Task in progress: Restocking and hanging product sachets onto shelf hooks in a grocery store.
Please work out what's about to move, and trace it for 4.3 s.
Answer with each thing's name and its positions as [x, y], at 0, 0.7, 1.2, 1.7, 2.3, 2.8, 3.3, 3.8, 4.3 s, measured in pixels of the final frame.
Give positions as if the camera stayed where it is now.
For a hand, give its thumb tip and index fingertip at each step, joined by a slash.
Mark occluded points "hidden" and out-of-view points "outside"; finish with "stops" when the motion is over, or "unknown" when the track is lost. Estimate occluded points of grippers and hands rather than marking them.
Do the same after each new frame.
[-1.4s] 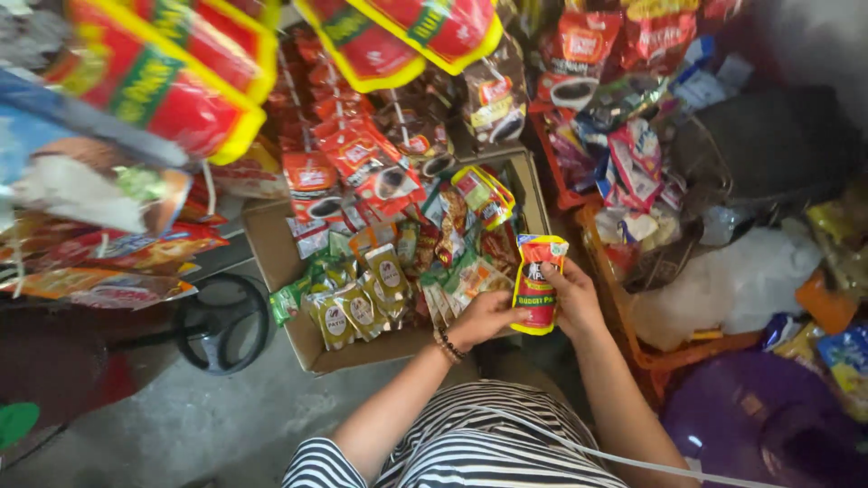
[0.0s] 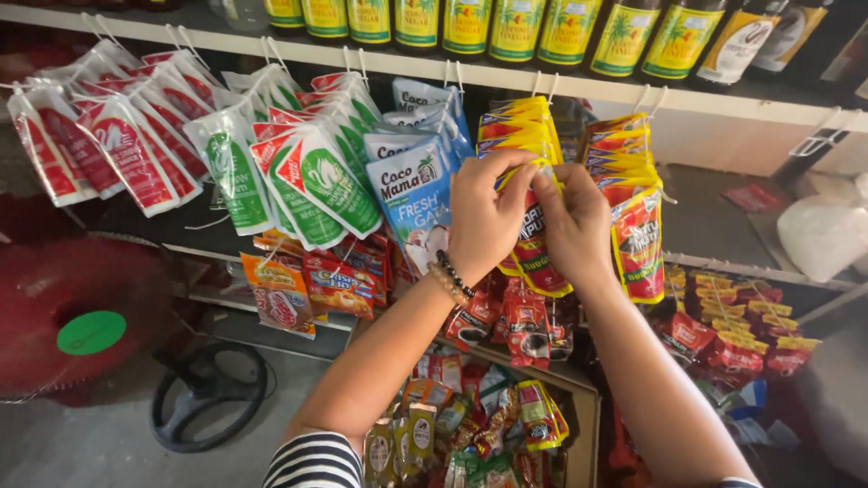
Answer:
red and yellow Datu Puti soy sauce sachet: [538, 236] [540, 197] [547, 170] [540, 173] [551, 193] [550, 198] [550, 198] hidden hidden
left hand: [532, 169]/[529, 161] [531, 152]/[525, 149] [530, 134]/[542, 115] [538, 160]/[516, 109] [550, 162]/[548, 112] [568, 251]/[560, 201] [577, 389]/[584, 365] [568, 468]/[574, 449] [561, 483]/[563, 456]
right hand: [541, 177]/[540, 184] [533, 203]/[567, 157] [502, 194]/[543, 138] [502, 233]/[546, 167] [504, 263]/[562, 199] [540, 308]/[578, 254] [566, 395]/[582, 359] [569, 476]/[582, 445] outside

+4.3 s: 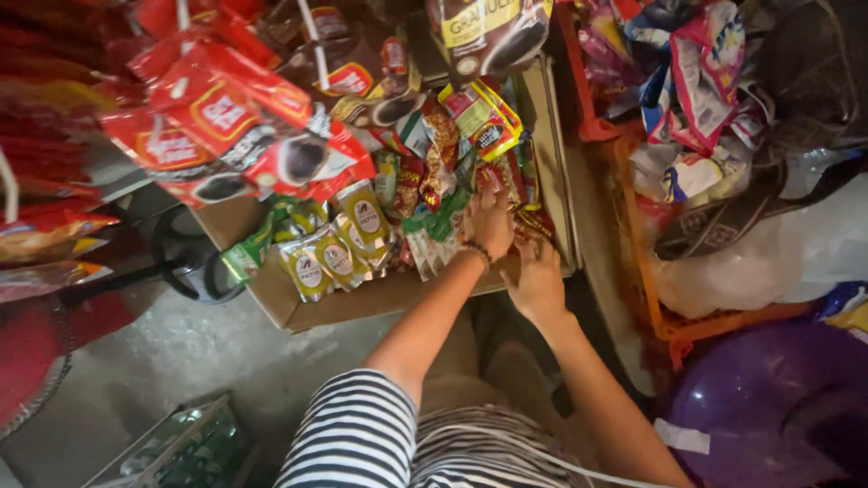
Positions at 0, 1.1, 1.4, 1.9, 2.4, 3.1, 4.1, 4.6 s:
red and yellow Datu Puti soy sauce sachet: hidden hidden hidden [535, 273] [445, 298] [341, 325] hidden hidden
left hand: [507, 219]/[505, 188] [543, 189]/[541, 170] [535, 189]/[538, 174] [503, 295]/[519, 290] [432, 294]/[436, 291] [317, 284]/[334, 271] unknown
right hand: [503, 271]/[521, 237] [524, 292]/[541, 261] [527, 291]/[545, 267] [503, 301]/[509, 257] [435, 318]/[436, 308] [342, 377]/[356, 357] outside unknown

